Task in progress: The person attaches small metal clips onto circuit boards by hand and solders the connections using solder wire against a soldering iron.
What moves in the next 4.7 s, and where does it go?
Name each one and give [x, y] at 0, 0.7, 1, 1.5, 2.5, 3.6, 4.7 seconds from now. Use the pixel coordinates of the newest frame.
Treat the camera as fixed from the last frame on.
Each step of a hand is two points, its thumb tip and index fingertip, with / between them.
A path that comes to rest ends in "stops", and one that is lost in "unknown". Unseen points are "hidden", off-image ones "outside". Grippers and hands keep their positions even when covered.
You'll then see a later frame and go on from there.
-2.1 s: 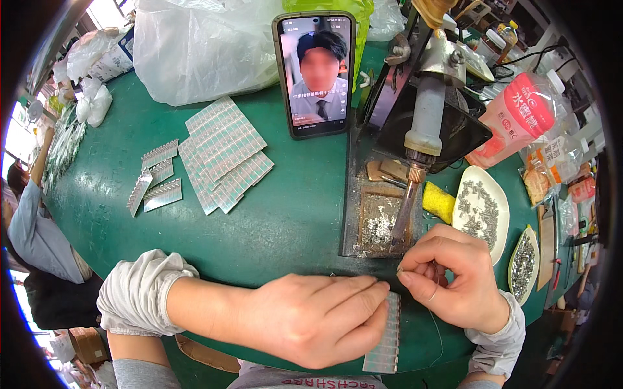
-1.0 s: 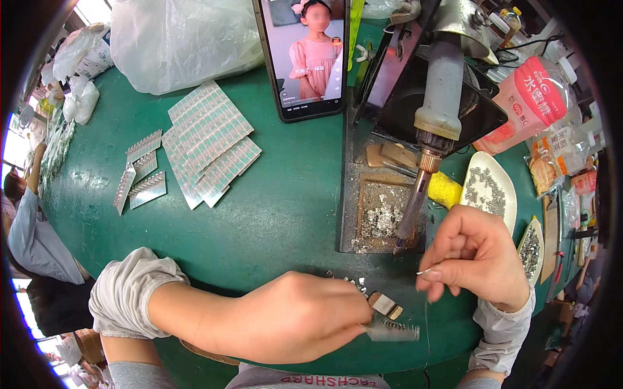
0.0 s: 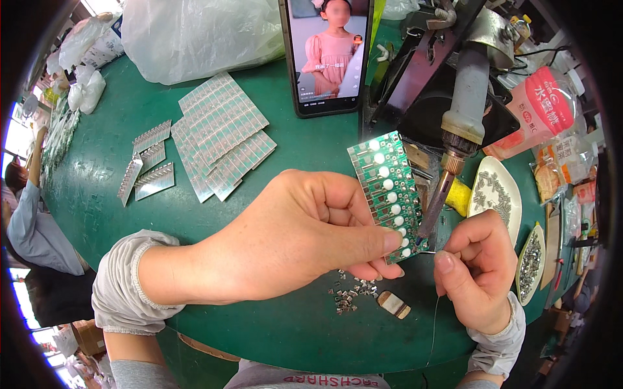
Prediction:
green and silver circuit board strip: [388, 196] [387, 250] [390, 310] [406, 328] [399, 325] [404, 207] [401, 251]
thin solder wire: [437, 301] [483, 277] [472, 284] [462, 290] [425, 312] [437, 297] [474, 278]
left hand: [390, 241]/[379, 243] [380, 285]/[372, 286] [366, 335]/[351, 331] [367, 315]/[380, 300] [368, 302]/[371, 294] [393, 249]/[380, 248] [380, 282]/[373, 281]
right hand: [434, 254]/[450, 246] [472, 225]/[477, 220] [466, 218]/[470, 215] [455, 232]/[458, 226] [403, 285]/[408, 275] [435, 257]/[451, 246] [465, 225]/[474, 219]

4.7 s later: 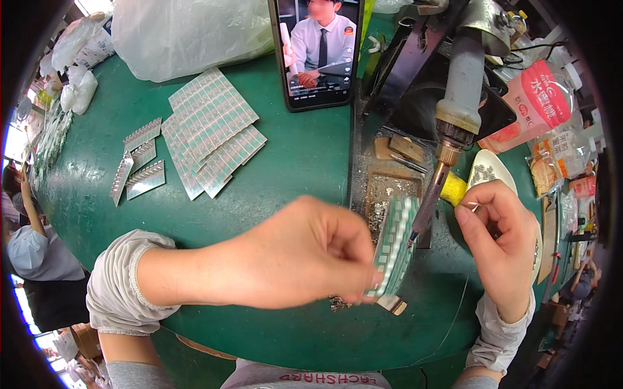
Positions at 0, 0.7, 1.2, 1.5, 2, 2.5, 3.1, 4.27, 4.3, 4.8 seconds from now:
green and silver circuit board strip: [394, 246] [405, 325] [398, 322] [397, 315] [395, 317] [404, 326] [400, 213] [399, 283] [401, 287] [404, 321]
thin solder wire: [470, 272] [456, 270] [433, 280] [414, 296] [413, 308] [419, 305] [429, 294] [464, 270] [462, 270] [457, 280]
left hand: [373, 279]/[366, 278] [360, 315]/[370, 309] [356, 306]/[368, 301] [362, 300]/[367, 296] [364, 306]/[368, 298] [361, 315]/[369, 306] [382, 243]/[374, 240] [365, 302]/[361, 300] [365, 304]/[361, 302] [359, 309]/[364, 303]
right hand: [460, 218]/[469, 212] [448, 217]/[453, 213] [441, 241]/[445, 233] [421, 269]/[425, 257] [400, 292]/[405, 281] [412, 283]/[422, 258] [427, 251]/[443, 246] [448, 204]/[454, 200] [445, 205]/[452, 201] [444, 213]/[451, 207]

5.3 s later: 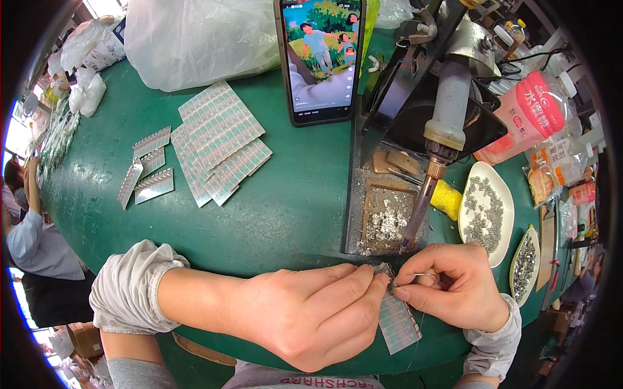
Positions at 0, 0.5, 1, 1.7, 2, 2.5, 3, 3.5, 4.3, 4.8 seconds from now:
green and silver circuit board strip: [396, 314] [397, 318] [388, 284] [398, 230] [398, 228] [390, 269] [403, 309] [406, 313] [399, 310] [387, 261]
thin solder wire: [423, 316] [423, 317] [431, 294] [431, 301] [427, 300] [468, 285] [454, 291] [433, 313] [427, 313] [433, 300]
left hand: [362, 305]/[359, 297] [356, 311]/[357, 302] [358, 300]/[354, 299] [378, 260]/[369, 254] [378, 259]/[369, 253] [366, 293]/[362, 290] [367, 320]/[379, 312] [362, 306]/[370, 298] [356, 312]/[364, 307] [364, 276]/[365, 269]
right hand: [399, 291]/[402, 280] [399, 296]/[404, 285] [439, 255]/[447, 243] [426, 258]/[440, 248] [423, 258]/[436, 248] [452, 232]/[456, 224] [442, 232]/[447, 227] [408, 289]/[413, 277] [407, 293]/[411, 276] [440, 251]/[447, 246]

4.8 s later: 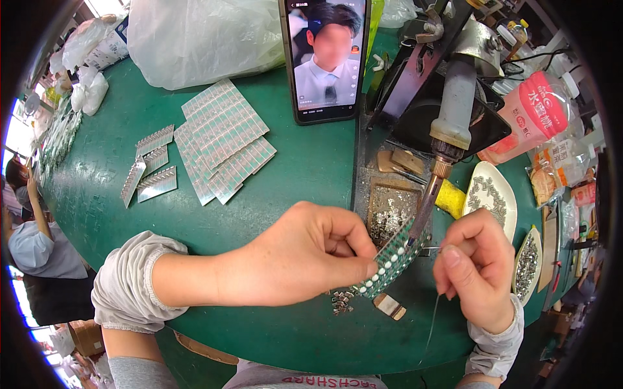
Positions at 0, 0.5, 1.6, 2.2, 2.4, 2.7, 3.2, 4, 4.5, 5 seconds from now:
green and silver circuit board strip: [391, 260] [405, 240] [397, 328] [389, 339] [387, 337] [390, 345] [390, 294] [389, 298] [389, 306] [392, 312]
thin solder wire: [437, 300] [434, 298] [445, 284] [443, 282] [443, 284] [443, 283] [426, 304] [415, 316] stops
left hand: [368, 274]/[370, 267] [382, 256]/[378, 248] [354, 325]/[363, 322] [360, 358]/[400, 350] [361, 355]/[399, 344] [363, 348]/[374, 336] [371, 321]/[375, 306] [369, 323]/[370, 312] [368, 330]/[372, 318] [371, 337]/[377, 321]
right hand: [444, 250]/[451, 245] [428, 258]/[445, 250] [442, 248]/[444, 234] [441, 249]/[445, 237] [441, 249]/[445, 238] [442, 250]/[446, 241] [423, 283]/[428, 269] [402, 303]/[407, 289] [396, 312]/[411, 298] [399, 315]/[410, 296]

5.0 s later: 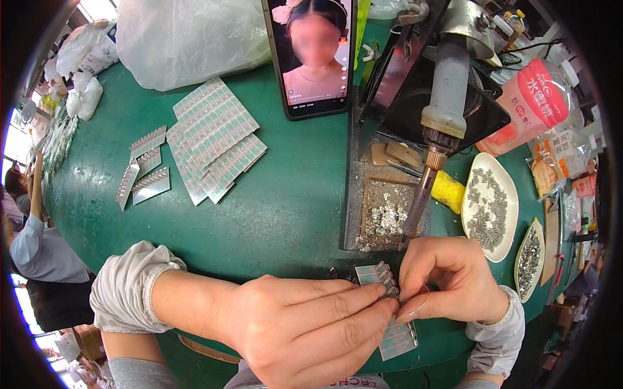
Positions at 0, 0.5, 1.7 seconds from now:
green and silver circuit board strip: [388, 311] [391, 315] [393, 248]
thin solder wire: [414, 319] [436, 302] [431, 305]
left hand: [367, 337]/[373, 321] [367, 332]/[370, 326] [380, 242]/[371, 239]
right hand: [397, 314]/[408, 295] [427, 266]/[435, 254] [427, 259]/[443, 251]

